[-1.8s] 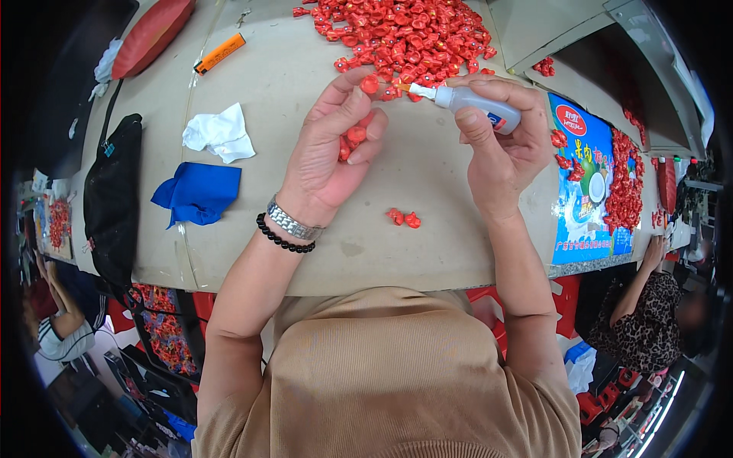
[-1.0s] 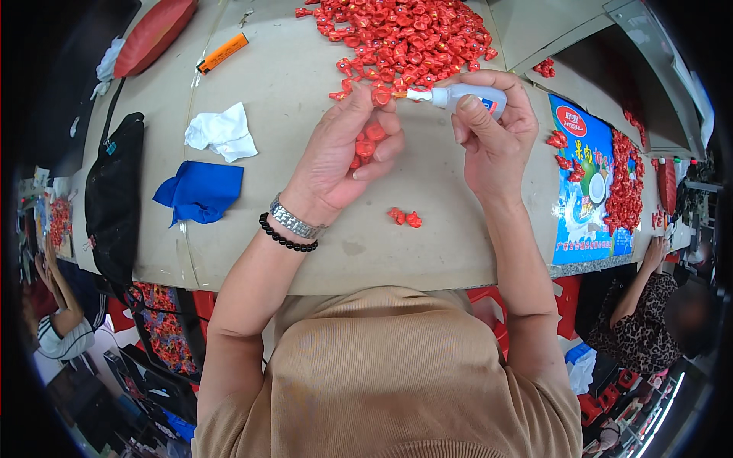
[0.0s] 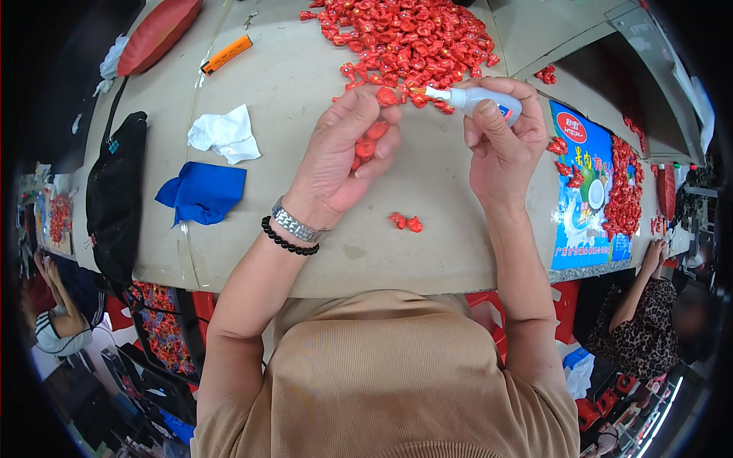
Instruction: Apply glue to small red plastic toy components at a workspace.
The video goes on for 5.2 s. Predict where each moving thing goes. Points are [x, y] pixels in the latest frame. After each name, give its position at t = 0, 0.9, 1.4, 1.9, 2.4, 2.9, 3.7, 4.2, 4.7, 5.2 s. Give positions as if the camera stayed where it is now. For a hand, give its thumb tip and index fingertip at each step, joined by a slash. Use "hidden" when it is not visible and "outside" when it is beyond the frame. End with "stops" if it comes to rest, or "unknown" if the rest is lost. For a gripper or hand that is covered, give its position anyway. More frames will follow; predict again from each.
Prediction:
small glue bottle: [484, 103] [480, 105] [484, 104] [484, 104] [477, 107] [477, 107] [483, 103] [491, 90] [422, 191] [436, 151]
red plastic toy half: [386, 96] [392, 100] [388, 98] [384, 96] [391, 102] [391, 101] [390, 98] [373, 82] [352, 74] [332, 66]
red plastic toy half: [399, 220] [399, 220] [399, 220] [399, 220] [399, 220] [399, 220] [399, 220] [399, 220] [399, 220] [413, 154]
bunch of red plastic toy parts: [368, 143] [369, 147] [367, 145] [365, 144] [368, 147] [368, 146] [366, 146] [354, 134] [296, 105] [321, 117]
right hand: [480, 99]/[488, 85] [471, 100]/[480, 86] [475, 97]/[486, 85] [477, 98]/[487, 85] [470, 101]/[479, 89] [467, 103]/[477, 87] [476, 98]/[484, 85] [480, 91]/[492, 72] [415, 217]/[411, 189] [415, 164]/[406, 153]

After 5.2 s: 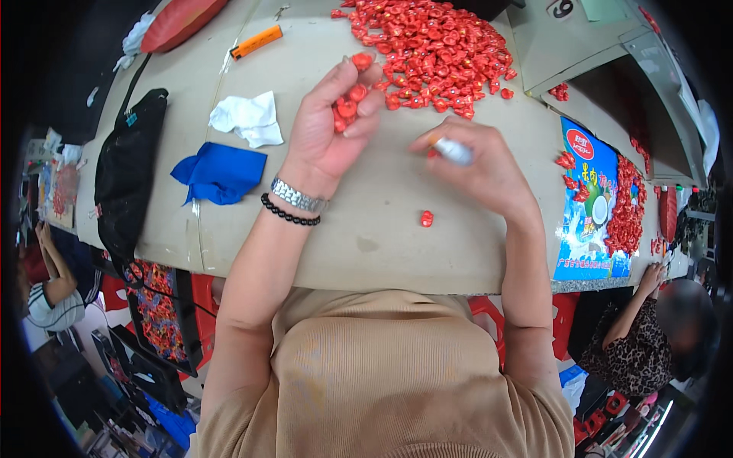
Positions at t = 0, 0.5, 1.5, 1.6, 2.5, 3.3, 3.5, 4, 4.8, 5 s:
small glue bottle: [454, 150] [509, 115] [499, 124] [497, 124] [475, 133] [467, 150] [466, 147] [467, 154] [474, 149] [476, 137]
red plastic toy half: [362, 61] [411, 94] [431, 116] [433, 119] [424, 129] [422, 146] [422, 142] [423, 149] [427, 142] [419, 116]
red plastic toy half: [433, 150] [468, 103] [452, 118] [451, 119] [436, 126] [433, 135] [432, 132] [432, 138] [435, 131] [431, 108]
bunch of red plastic toy parts: [347, 108] [388, 137] [402, 154] [403, 155] [395, 157] [394, 164] [394, 161] [395, 165] [396, 161] [387, 148]
left hand: [343, 62]/[367, 54] [395, 88]/[408, 93] [426, 109]/[428, 119] [428, 112]/[430, 121] [426, 119]/[420, 129] [421, 126]/[416, 136] [423, 126]/[420, 136] [425, 130]/[421, 138] [428, 124]/[423, 133] [418, 108]/[418, 111]
right hand: [433, 162]/[425, 150] [474, 102]/[472, 97] [456, 117]/[459, 105] [454, 119]/[458, 106] [441, 129]/[444, 121] [444, 141]/[448, 135] [441, 140]/[448, 133] [441, 143]/[445, 136] [443, 138]/[445, 126] [444, 124]/[444, 109]

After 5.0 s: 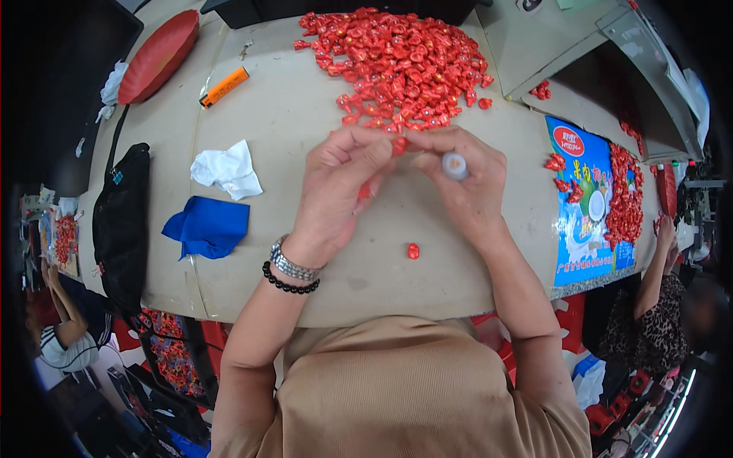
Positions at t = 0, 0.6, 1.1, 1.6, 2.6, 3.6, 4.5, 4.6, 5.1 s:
small glue bottle: [455, 166] [458, 165] [455, 167] [497, 140] [436, 171] [470, 139] [454, 143] stops
red plastic toy half: [397, 145] [391, 141] [394, 143] [441, 138] [536, 136] stops
red plastic toy half: [403, 143] [409, 149] [409, 149] [463, 141] [540, 135] stops
red plastic toy half: hidden hidden hidden hidden [393, 174] [389, 142] [372, 131] stops
bunch of red plastic toy parts: [364, 191] [352, 164] [353, 164] [363, 187] [369, 197] [367, 190] [362, 179] stops
left hand: [391, 146]/[392, 147] [395, 156]/[392, 135] [393, 157]/[391, 136] [372, 141]/[378, 121] [379, 149]/[390, 137] [375, 142]/[390, 135] [338, 118]/[380, 139] stops
right hand: [420, 155]/[418, 142] [412, 156]/[422, 148] [410, 160]/[419, 151] [469, 136]/[473, 131] [403, 185]/[411, 153] [447, 152]/[453, 108] [449, 152]/[452, 126] stops

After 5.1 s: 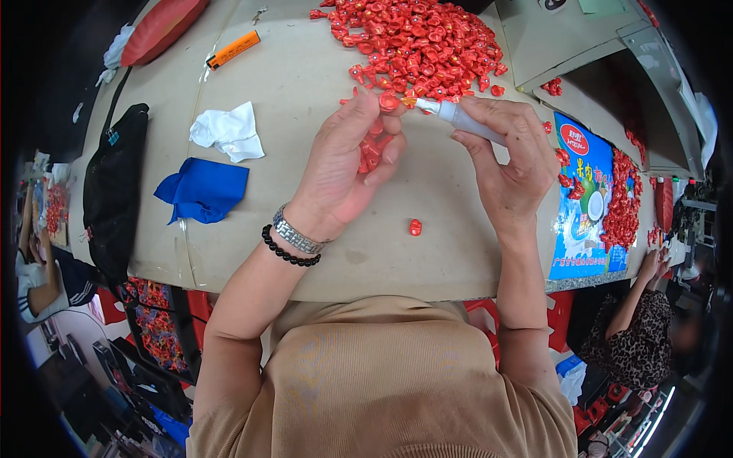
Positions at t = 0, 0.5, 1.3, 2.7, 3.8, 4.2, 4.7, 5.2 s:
small glue bottle: [470, 120] [478, 119] [476, 120] [473, 122] [472, 122] [482, 121] [443, 196] [439, 157]
red plastic toy half: [415, 227] [415, 227] [415, 227] [415, 227] [415, 227] [415, 227] [415, 227] [415, 173]
red plastic toy half: [389, 102] [387, 98] [384, 95] [375, 96] [389, 105] [363, 98] [334, 92] [342, 77]
bunch of red plastic toy parts: [371, 149] [367, 148] [361, 151] [368, 146] [377, 150] [357, 136] [334, 120] [339, 117]
left hand: [353, 86]/[398, 109] [364, 90]/[388, 94] [376, 95]/[381, 81] [342, 82]/[389, 106] [359, 84]/[391, 111] unknown
right hand: [465, 129]/[472, 104] [471, 128]/[480, 101] [470, 128]/[478, 104] [457, 132]/[472, 104] [457, 134]/[472, 105] [462, 133]/[482, 103] [432, 210]/[421, 197] [418, 186]/[417, 175]

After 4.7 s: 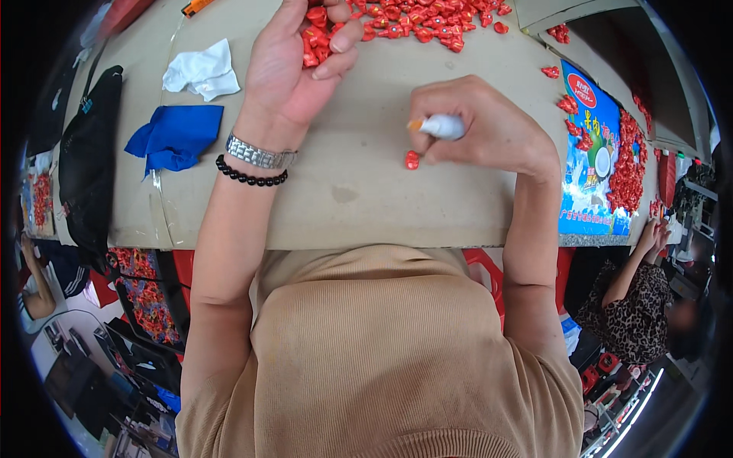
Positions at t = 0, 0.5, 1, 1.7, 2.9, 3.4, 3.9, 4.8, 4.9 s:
small glue bottle: [443, 127] [439, 86] [500, 56] [493, 70] [473, 70] [489, 57] [494, 59] [473, 58] [499, 48]
red plastic toy half: [411, 159] [412, 102] [448, 40] [435, 41] [425, 59] [433, 45] [433, 48] [430, 50] [453, 38]
red plastic toy half: [317, 15] outside [408, 28] [423, 32] [418, 49] [425, 38] [424, 42] [426, 49] [459, 34]
bunch of red plastic toy parts: [317, 45] [323, 40] [369, 91] hidden [366, 69] [370, 64] [363, 61] [366, 77] [367, 79]
left hand: outside outside [383, 37]/[401, 33] [410, 47]/[406, 46] [407, 61]/[398, 67] [417, 52]/[409, 41] [403, 44]/[400, 48] [396, 47]/[401, 56] [396, 47]/[399, 45]
right hand: [431, 144]/[419, 127] [414, 117]/[413, 105] [449, 52]/[458, 45] [435, 60]/[447, 46] [412, 68]/[435, 67] [434, 50]/[442, 50] [442, 54]/[442, 35] [430, 51]/[439, 47] [455, 42]/[460, 38]

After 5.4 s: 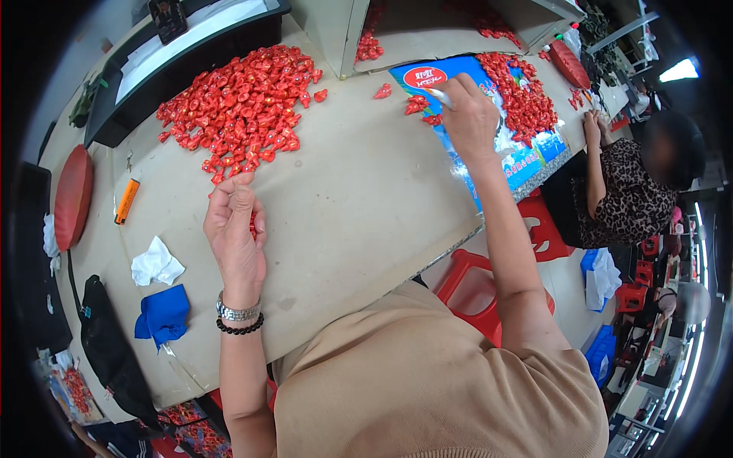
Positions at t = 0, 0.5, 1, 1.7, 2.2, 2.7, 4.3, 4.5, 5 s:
small glue bottle: [444, 100] [480, 113] [526, 109] [465, 45] [475, 55] [333, 139] [318, 145] stops
bunch of red plastic toy parts: [253, 226] [250, 229] [250, 227] [252, 229] hidden hidden [249, 217] [255, 213] [255, 210]
right hand: [442, 95]/[441, 90] [485, 101]/[483, 94] [521, 107]/[525, 103] [474, 44]/[470, 42] [475, 56]/[474, 49] [310, 162]/[306, 158] [355, 8]/outside [351, 0]/outside [356, 10]/outside

